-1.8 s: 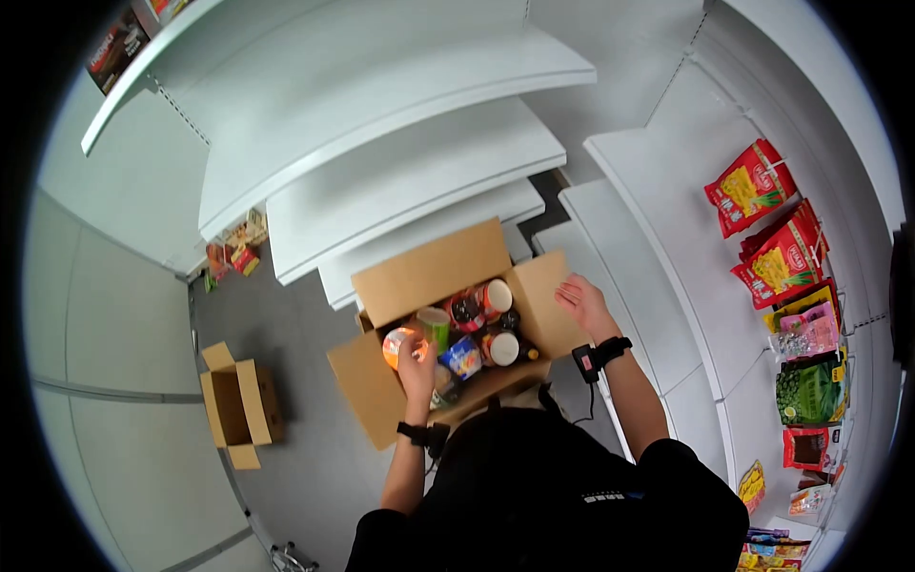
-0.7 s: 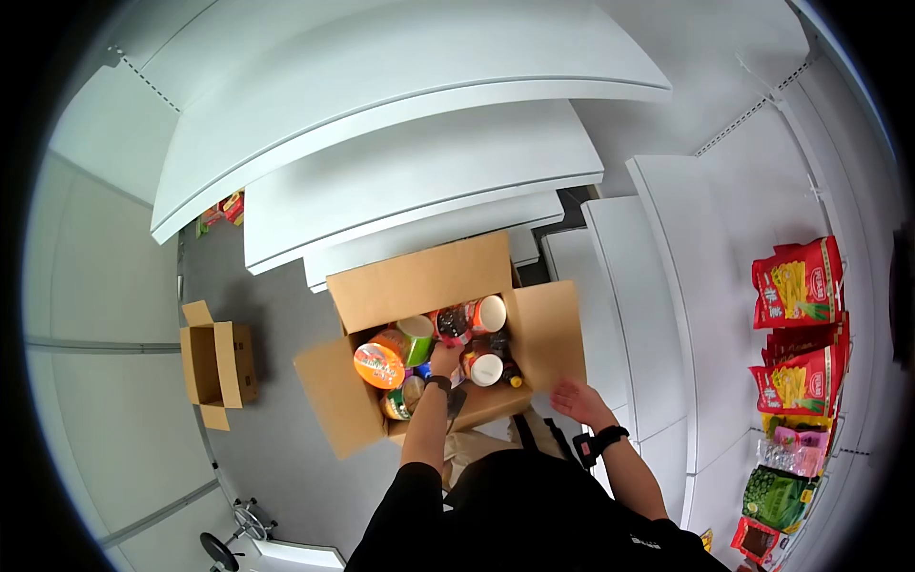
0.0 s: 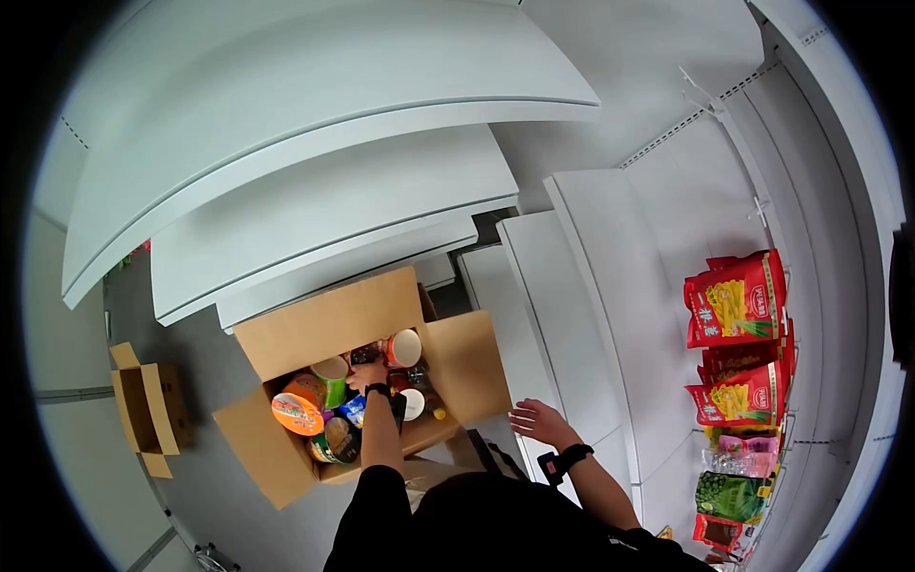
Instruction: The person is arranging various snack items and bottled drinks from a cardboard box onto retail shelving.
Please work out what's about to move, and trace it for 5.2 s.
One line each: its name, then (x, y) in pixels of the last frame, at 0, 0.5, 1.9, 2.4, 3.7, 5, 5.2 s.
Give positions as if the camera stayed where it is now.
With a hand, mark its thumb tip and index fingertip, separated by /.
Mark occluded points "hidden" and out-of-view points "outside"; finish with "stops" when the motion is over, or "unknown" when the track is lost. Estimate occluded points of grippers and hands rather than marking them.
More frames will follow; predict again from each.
cola bottle with yellow cap: (366, 355) (365, 362) (395, 413) (361, 433) (384, 492) (411, 482) (516, 523)
left hand: (382, 354)/(354, 371) (384, 366)/(360, 371) (384, 439)/(357, 387) (352, 453)/(339, 408) (340, 492)/(399, 459) (360, 487)/(403, 435) (344, 469)/(361, 388)
right hand: (528, 402)/(519, 406) (520, 401)/(510, 407) (459, 395)/(435, 382) (414, 442)/(414, 371) (382, 512)/(418, 418) (408, 527)/(441, 428) (490, 523)/(546, 388)

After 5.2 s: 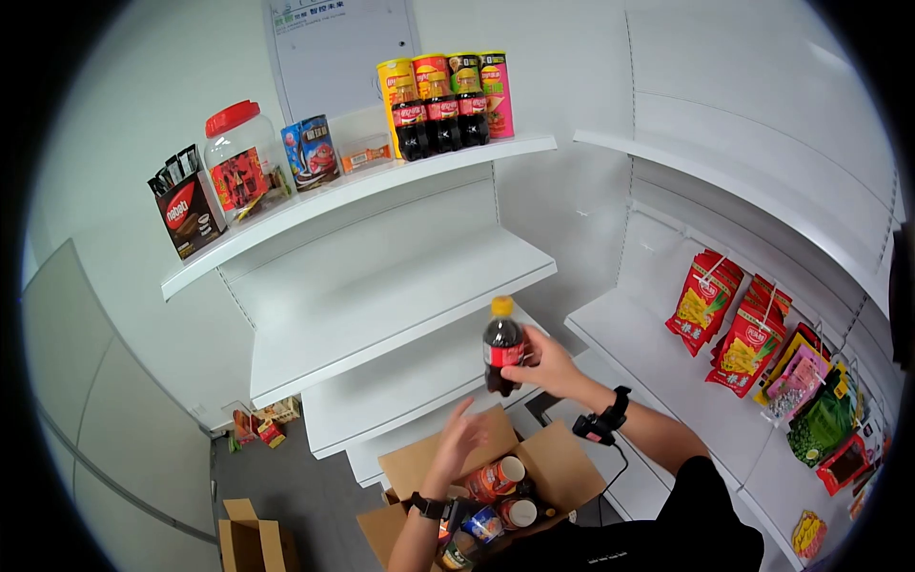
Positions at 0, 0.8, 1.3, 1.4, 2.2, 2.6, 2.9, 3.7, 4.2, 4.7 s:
cola bottle with yellow cap: (502, 349) (531, 123) (511, 100) (509, 100) (499, 106) (499, 105) (498, 106) (498, 106) hidden hidden
left hand: (465, 420)/(471, 401) (443, 421)/(447, 411) (431, 438)/(433, 430) (427, 441)/(430, 433) (435, 438)/(437, 431) (437, 444)/(439, 436) (438, 456)/(440, 446) (452, 477)/(457, 472) (468, 486)/(472, 484) (501, 490)/(504, 492)
right hand: (507, 372)/(507, 332) (530, 138)/(538, 110) (505, 110)/(519, 91) (502, 111)/(516, 94) (494, 115)/(507, 101) (495, 113)/(508, 103) (515, 122)/(532, 116) (561, 255)/(560, 247) (580, 379)/(575, 379) (574, 468)/(567, 477)

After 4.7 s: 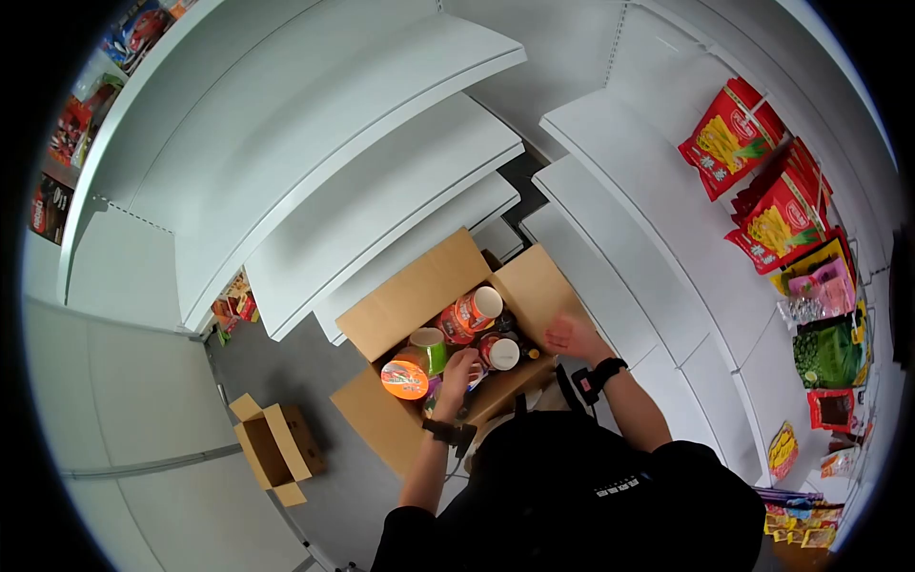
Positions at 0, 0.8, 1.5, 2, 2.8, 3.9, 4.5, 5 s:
cola bottle with yellow cap: (506, 322) (506, 322) (506, 320) (489, 328) (455, 315) (416, 281) (412, 254) (450, 159)
left hand: (473, 353)/(477, 351) (503, 328)/(501, 332) (507, 309)/(498, 320) (500, 322)/(493, 326) (462, 340)/(441, 314) (428, 323)/(414, 294) (435, 304)/(401, 263) (424, 285)/(382, 242)
right hand: (559, 315)/(551, 325) (567, 312)/(560, 323) (584, 298)/(576, 307) (578, 287)/(571, 294) (492, 296)/(482, 309) (436, 282)/(430, 260) (416, 296)/(431, 237) (457, 213)/(479, 142)

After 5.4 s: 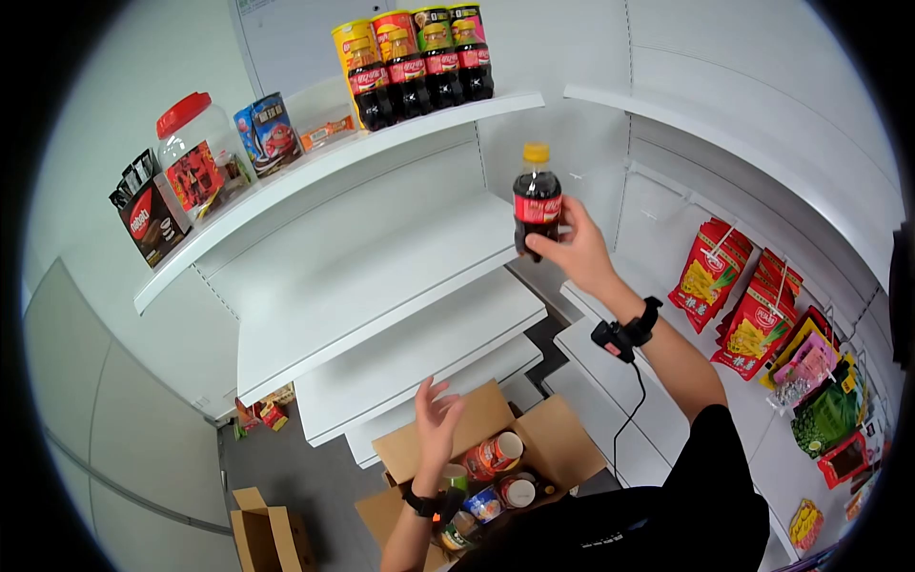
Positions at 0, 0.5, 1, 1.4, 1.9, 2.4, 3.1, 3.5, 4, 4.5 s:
cola bottle with yellow cap: (536, 204) (537, 85) (516, 53) (508, 56) (503, 58) (503, 58) (503, 59) (503, 59) (503, 59) hidden
left hand: (460, 406)/(431, 378) (454, 401)/(426, 379) (448, 396)/(421, 381) (449, 392)/(420, 379) (455, 387)/(426, 374) (459, 393)/(430, 380) (461, 421)/(437, 404) (469, 440)/(450, 419) (474, 456)/(458, 436) (455, 469)/(447, 459)
right hand: (533, 238)/(547, 198) (531, 107)/(542, 86) (508, 70)/(523, 57) (502, 72)/(518, 58) (499, 74)/(513, 60) (498, 75)/(512, 63) (509, 131)/(527, 108) (532, 182)/(549, 152) (591, 290)/(601, 278) (574, 402)/(571, 407)

